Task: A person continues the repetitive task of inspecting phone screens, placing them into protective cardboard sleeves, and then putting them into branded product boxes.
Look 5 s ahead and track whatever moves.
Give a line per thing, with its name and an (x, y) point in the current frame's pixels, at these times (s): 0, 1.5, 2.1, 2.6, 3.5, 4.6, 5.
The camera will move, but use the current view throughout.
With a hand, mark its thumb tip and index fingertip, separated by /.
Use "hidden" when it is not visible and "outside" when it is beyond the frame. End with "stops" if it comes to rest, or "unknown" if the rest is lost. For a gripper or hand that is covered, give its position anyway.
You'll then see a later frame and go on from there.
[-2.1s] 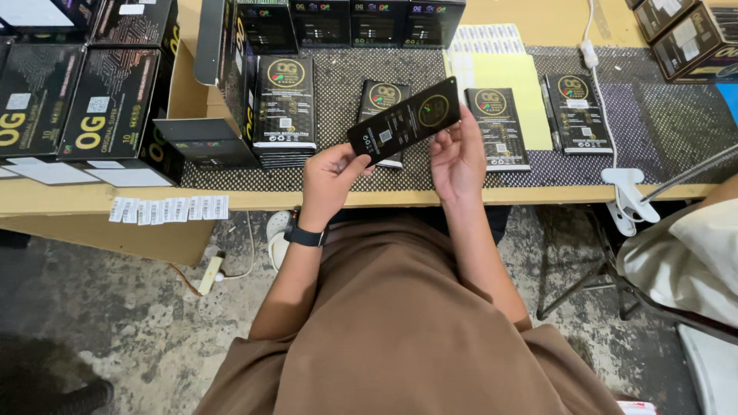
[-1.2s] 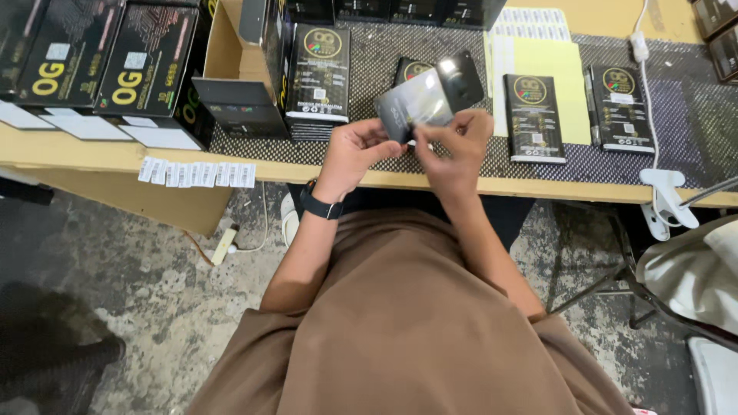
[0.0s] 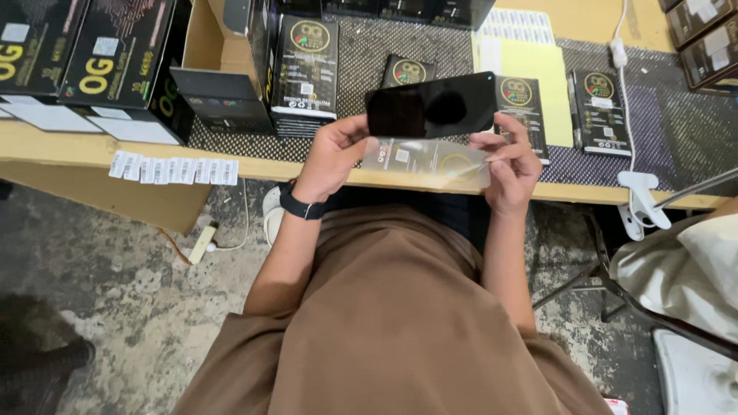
phone screen with silver back: (431, 106) (432, 114) (432, 116) (433, 123) (432, 135) (432, 161) (437, 164)
clear printed protective film: (427, 163) (430, 152) (432, 117) (433, 123) (432, 137) (433, 145) (438, 143)
left hand: (382, 142)/(382, 115) (376, 136)/(366, 104) (374, 136)/(367, 104) (374, 137)/(367, 106) (382, 156)/(384, 102) (376, 136)/(385, 141) (377, 141)/(388, 143)
right hand: (492, 162)/(490, 161) (490, 149)/(489, 150) (499, 136)/(501, 134) (491, 139)/(506, 127) (496, 149)/(494, 148) (497, 141)/(497, 144) (504, 139)/(504, 143)

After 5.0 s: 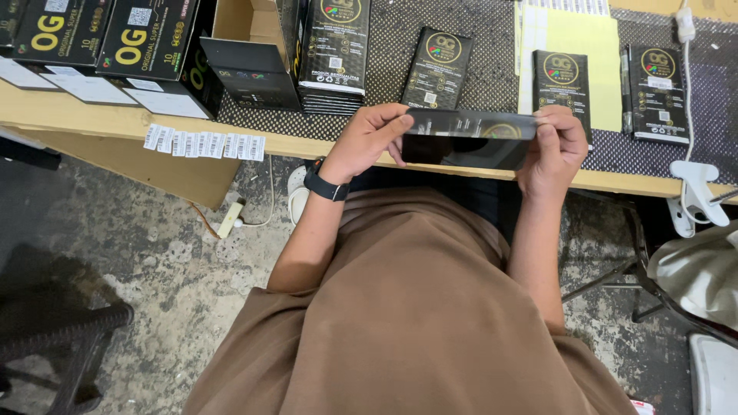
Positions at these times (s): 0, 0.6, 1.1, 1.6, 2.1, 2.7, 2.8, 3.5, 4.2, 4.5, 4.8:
phone screen with silver back: (466, 148) (464, 159) (464, 132) (461, 96) (461, 88) (466, 106) (468, 106) (478, 107) stops
clear printed protective film: (469, 124) (476, 140) (464, 131) (461, 96) (461, 88) (466, 106) (468, 106) (478, 107) stops
left hand: (404, 121)/(415, 124) (416, 128)/(399, 148) (411, 121)/(401, 134) (411, 124)/(414, 111) (406, 118)/(410, 103) (411, 122)/(417, 112) (411, 119)/(418, 110) (401, 106)/(424, 102) (415, 129)/(426, 114) (402, 132)/(423, 118) (409, 132)/(425, 118)
right hand: (542, 122)/(542, 127) (556, 137)/(555, 139) (584, 145)/(584, 151) (425, 182)/(430, 111) (513, 120)/(522, 87) (500, 103)/(497, 85) (504, 102)/(504, 89) (517, 104)/(516, 92) (509, 103)/(510, 93) stops

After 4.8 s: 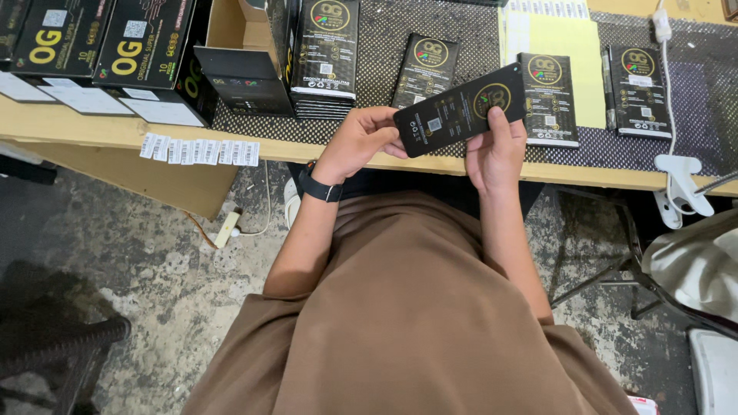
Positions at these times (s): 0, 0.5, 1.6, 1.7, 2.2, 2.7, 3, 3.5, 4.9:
phone screen with silver back: (460, 111) (461, 108) (421, 75) (422, 76) (434, 83) (430, 86) (430, 87) (426, 83) (428, 95)
small white barcode sticker: (253, 154) (253, 154) (253, 154) (253, 154) (253, 154) (253, 154) (242, 148) (348, 172) (419, 106)
left hand: (398, 135)/(413, 121) (397, 123)/(410, 119) (393, 114)/(424, 97) (400, 113)/(424, 92) (421, 142)/(425, 85) (415, 146)/(422, 88) (415, 145)/(425, 90) (416, 140)/(418, 97) (404, 154)/(421, 99)
right hand: (494, 105)/(496, 93) (494, 103)/(496, 94) (459, 150)/(465, 105) (457, 165)/(461, 122) (304, 251)/(274, 214) (264, 193)/(253, 165) (263, 183)/(249, 157) (358, 205)/(352, 174) (421, 92)/(479, 60)

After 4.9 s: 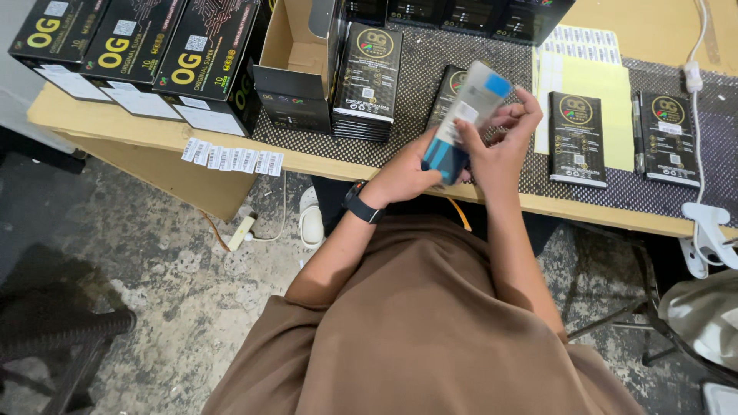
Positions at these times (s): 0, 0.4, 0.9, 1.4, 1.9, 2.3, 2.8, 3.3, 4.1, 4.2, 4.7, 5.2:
phone screen with silver back: (466, 121) (465, 121) (461, 95) (526, 118) (570, 126) (584, 127) (609, 138) (560, 126) hidden hidden hidden hidden
clear printed protective film: hidden hidden hidden (526, 118) (570, 126) (584, 127) (609, 138) (560, 126) hidden hidden hidden hidden
black OG cardboard sleeve: (447, 92) (447, 92) (447, 92) (447, 92) (456, 117) (468, 139) (480, 146) (482, 145) (483, 128) (490, 120) (590, 104) (619, 121)
left hand: (437, 175)/(458, 124) (431, 171)/(459, 129) (454, 145)/(454, 103) (498, 168)/(504, 114) (471, 166)/(459, 146) (463, 178)/(463, 131) (466, 183)/(478, 120) (469, 185)/(476, 122) (476, 169)/(472, 110) (487, 166)/(474, 106) (569, 170)/(571, 110) (570, 201)/(584, 155)
right hand: (458, 117)/(519, 92) (462, 129)/(524, 92) (483, 152)/(500, 124) (505, 151)/(506, 136) (553, 145)/(560, 141) (567, 137)/(579, 135) (595, 154)/(617, 143) (540, 158)/(539, 140) (520, 188)/(551, 123) (515, 199)/(541, 127) (564, 158)/(576, 131) (619, 152)/(641, 135)

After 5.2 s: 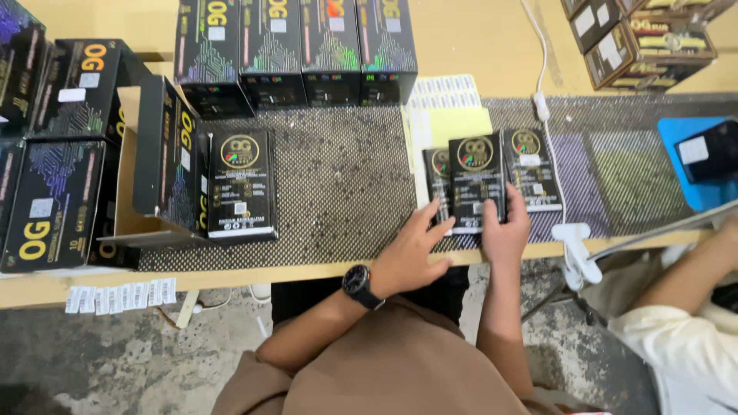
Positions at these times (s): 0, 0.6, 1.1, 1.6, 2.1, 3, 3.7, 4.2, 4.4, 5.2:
black OG cardboard sleeve: (476, 184) (452, 170) (436, 170) (424, 182) (439, 201) stops
black OG cardboard sleeve: (241, 182) (241, 182) (241, 182) (241, 182) (232, 197) (234, 200) (348, 226) (370, 232) (371, 237) (369, 266)
left hand: (453, 263)/(455, 218) (446, 257)/(451, 223) (435, 259)/(445, 223) (358, 251)/(367, 226) (248, 268)/(233, 241) (260, 258)/(253, 241) (310, 254)/(304, 229) (354, 264)/(336, 211) (352, 264)/(337, 215) (355, 279)/(337, 241)
right hand: (490, 201)/(504, 183) (467, 202)/(480, 176) (455, 207)/(472, 178) (448, 203)/(466, 177) (425, 213)/(424, 208) (337, 256)/(329, 238) (412, 215)/(419, 211) (435, 224)/(435, 220) (432, 227)/(432, 224) (420, 242)/(418, 242)

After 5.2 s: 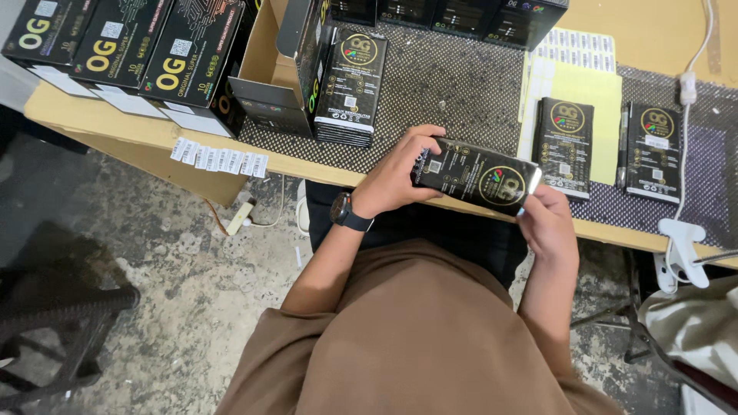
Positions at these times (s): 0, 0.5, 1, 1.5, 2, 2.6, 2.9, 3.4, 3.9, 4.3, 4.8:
black OG cardboard sleeve: (475, 176) (447, 130) (433, 107) (434, 129) (412, 121) stops
phone screen with orange flex cable: (534, 184) (611, 175) (582, 182) (553, 183) (519, 179) (478, 69) (485, 74) (492, 76) (493, 60) (466, 42) (439, 37)
left hand: (445, 197)/(441, 152) (438, 159)/(424, 123) (422, 152)/(432, 141) (441, 175)/(443, 177) (448, 164)/(488, 161) (466, 143)/(458, 58) (456, 165)/(442, 77) (467, 139)/(464, 70) (478, 143)/(466, 73) (460, 119)/(443, 46) (437, 103)/(438, 53)
right hand: (514, 187)/(511, 186) (648, 212)/(645, 195) (622, 214)/(612, 198) (601, 204)/(584, 188) (569, 146)/(578, 168) (482, 163)/(472, 180) (467, 166)/(461, 173) (493, 168)/(485, 191) (455, 163)/(461, 172) (433, 185)/(435, 185) (432, 219)/(448, 200)

